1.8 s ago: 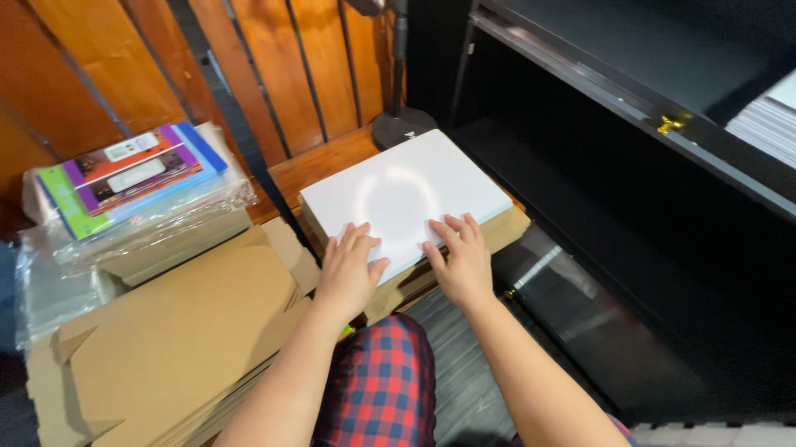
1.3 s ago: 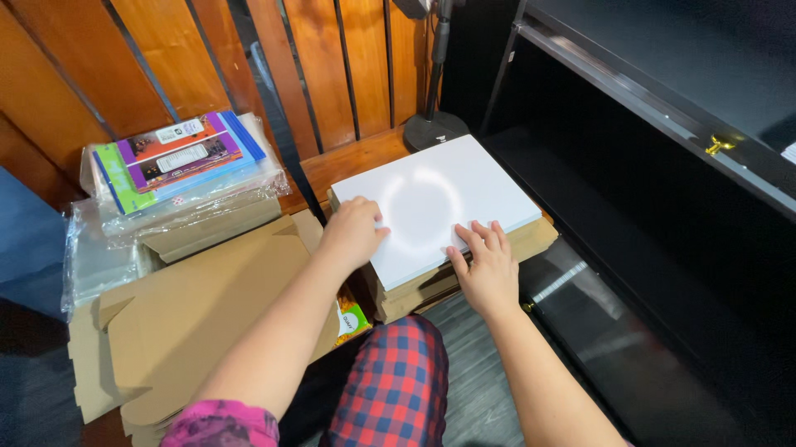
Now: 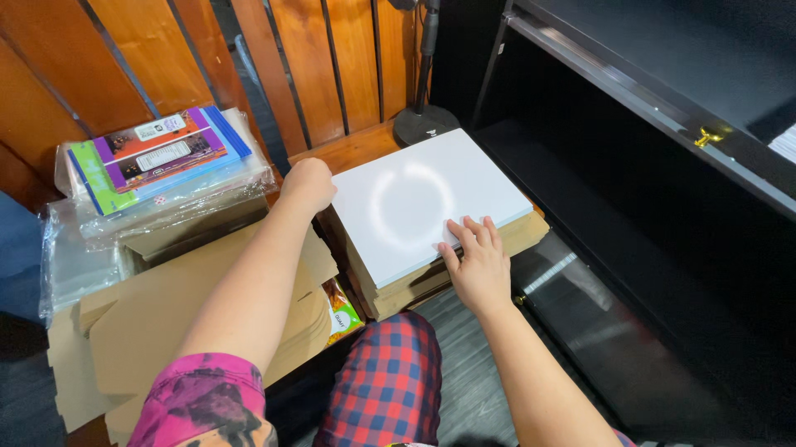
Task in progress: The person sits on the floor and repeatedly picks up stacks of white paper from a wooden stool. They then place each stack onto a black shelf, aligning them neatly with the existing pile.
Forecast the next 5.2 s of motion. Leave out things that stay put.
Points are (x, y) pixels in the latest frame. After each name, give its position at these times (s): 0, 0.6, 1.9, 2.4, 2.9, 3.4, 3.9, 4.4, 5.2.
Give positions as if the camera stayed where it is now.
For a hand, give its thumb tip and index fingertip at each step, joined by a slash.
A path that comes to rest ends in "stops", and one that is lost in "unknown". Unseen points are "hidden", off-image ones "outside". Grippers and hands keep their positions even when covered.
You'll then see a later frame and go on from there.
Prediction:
glossy white paper sheet: (429, 202) (428, 202) (430, 207) (428, 213) (434, 205) (436, 205) (435, 204) (435, 203) (490, 168)
left hand: (332, 191)/(324, 185) (335, 191)/(325, 184) (350, 202)/(335, 194) (357, 238)/(339, 233) (369, 254)/(356, 252) (375, 250)/(362, 239) (379, 248)/(365, 234) (378, 253)/(364, 233) (410, 218)/(400, 184)
right hand: (440, 244)/(450, 227) (440, 244)/(450, 228) (446, 265)/(483, 250) (471, 268)/(496, 238) (491, 243)/(501, 233) (509, 238)/(510, 229) (495, 257)/(501, 241) (495, 258)/(499, 246) (572, 244)/(569, 203)

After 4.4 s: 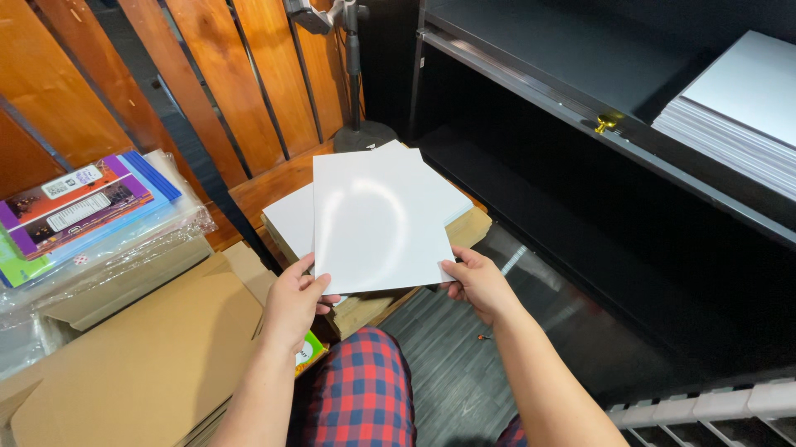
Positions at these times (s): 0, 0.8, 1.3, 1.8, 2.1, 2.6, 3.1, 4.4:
glossy white paper sheet: (377, 219) (400, 181) (610, 94) (753, 76) (762, 77) (754, 86) (750, 97) (749, 98)
left hand: (325, 277)/(309, 259) (349, 238)/(336, 206) (597, 170)/(570, 96) (740, 99)/(728, 51) (752, 79)/(739, 45) (745, 84)/(731, 54) (742, 86)/(724, 59) (719, 101)/(712, 78)
right hand: (441, 262)/(445, 250) (501, 240)/(495, 202) (790, 201)/outside outside outside outside outside outside

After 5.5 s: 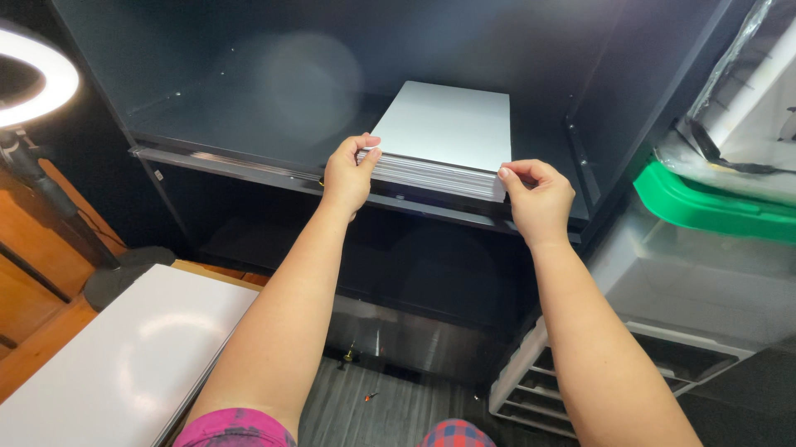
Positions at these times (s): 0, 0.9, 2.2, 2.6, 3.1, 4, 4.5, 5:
glossy white paper sheet: (445, 124) (428, 121) stops
glossy white paper sheet: (131, 354) (131, 354) (131, 354) (131, 354) (131, 354) (131, 354) (131, 371) (124, 372)
left hand: (378, 151)/(378, 141) (357, 212)/(352, 201) outside outside outside outside outside outside
right hand: (504, 170)/(507, 163) (512, 174)/(515, 165) (189, 400)/(183, 378) (181, 407)/(173, 381) (178, 409)/(173, 383) (178, 411)/(174, 384) (178, 409)/(175, 382) (197, 402)/(206, 381)

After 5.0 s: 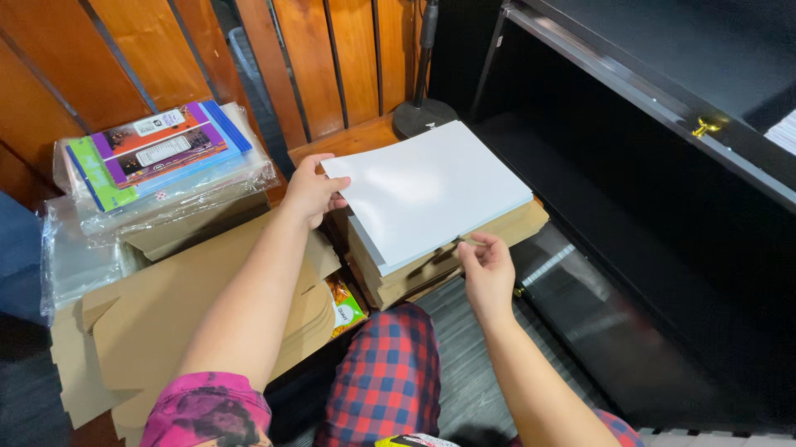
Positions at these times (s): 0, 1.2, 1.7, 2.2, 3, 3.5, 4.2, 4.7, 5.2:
glossy white paper sheet: (425, 191) (427, 188) (427, 188) (427, 189) (432, 181) (461, 163) outside outside outside
left hand: (349, 179)/(329, 158) (358, 232)/(352, 228) (371, 243)/(356, 233) (356, 234)/(351, 236) (372, 231)/(360, 223) (390, 217)/(383, 198) (671, 123)/(651, 71) outside outside
right hand: (461, 245)/(471, 235) (481, 241)/(495, 222) (487, 240)/(494, 231) (491, 242)/(491, 237) (491, 239)/(497, 223) (538, 222)/(536, 192) outside outside outside

